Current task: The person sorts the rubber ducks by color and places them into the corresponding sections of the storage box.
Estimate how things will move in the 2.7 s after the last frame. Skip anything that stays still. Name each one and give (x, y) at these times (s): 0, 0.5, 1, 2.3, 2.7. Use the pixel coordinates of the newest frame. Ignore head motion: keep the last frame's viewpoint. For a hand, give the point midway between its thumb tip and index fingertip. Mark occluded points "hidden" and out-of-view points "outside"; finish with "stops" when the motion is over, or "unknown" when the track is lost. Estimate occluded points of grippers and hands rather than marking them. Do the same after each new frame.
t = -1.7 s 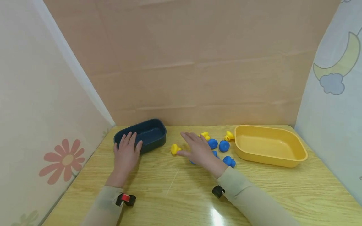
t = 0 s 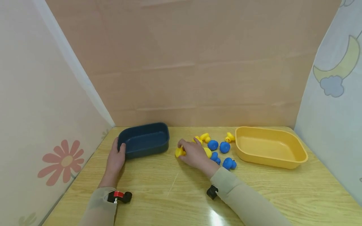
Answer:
dark blue plastic tub: (144, 140) (151, 141) (158, 142) hidden (160, 142)
yellow rubber duck: (180, 152) (185, 148) (184, 139) (162, 149) (162, 149)
left hand: (120, 141) (128, 140) (135, 139) unknown
right hand: (181, 154) (187, 149) (185, 140) (180, 136) (191, 136)

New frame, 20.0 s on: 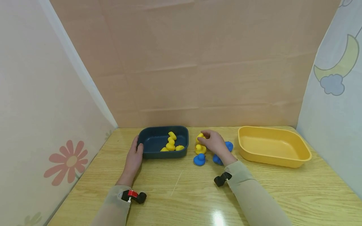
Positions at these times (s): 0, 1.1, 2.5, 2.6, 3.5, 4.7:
yellow rubber duck: (201, 137) (182, 134) (178, 138) stops
right hand: (203, 136) (185, 133) (198, 138) (198, 139) (200, 147) (200, 147)

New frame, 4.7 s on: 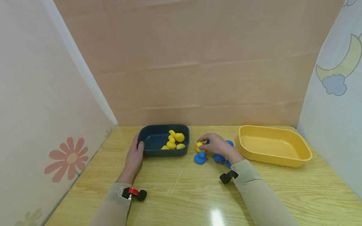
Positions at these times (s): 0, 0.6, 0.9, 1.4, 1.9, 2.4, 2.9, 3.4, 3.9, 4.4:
yellow rubber duck: (200, 147) (198, 138) (193, 134) (184, 135) (182, 140) stops
right hand: (201, 146) (200, 136) (195, 133) (186, 133) (184, 133) (189, 132) (197, 133) (213, 133) (229, 136) (253, 140)

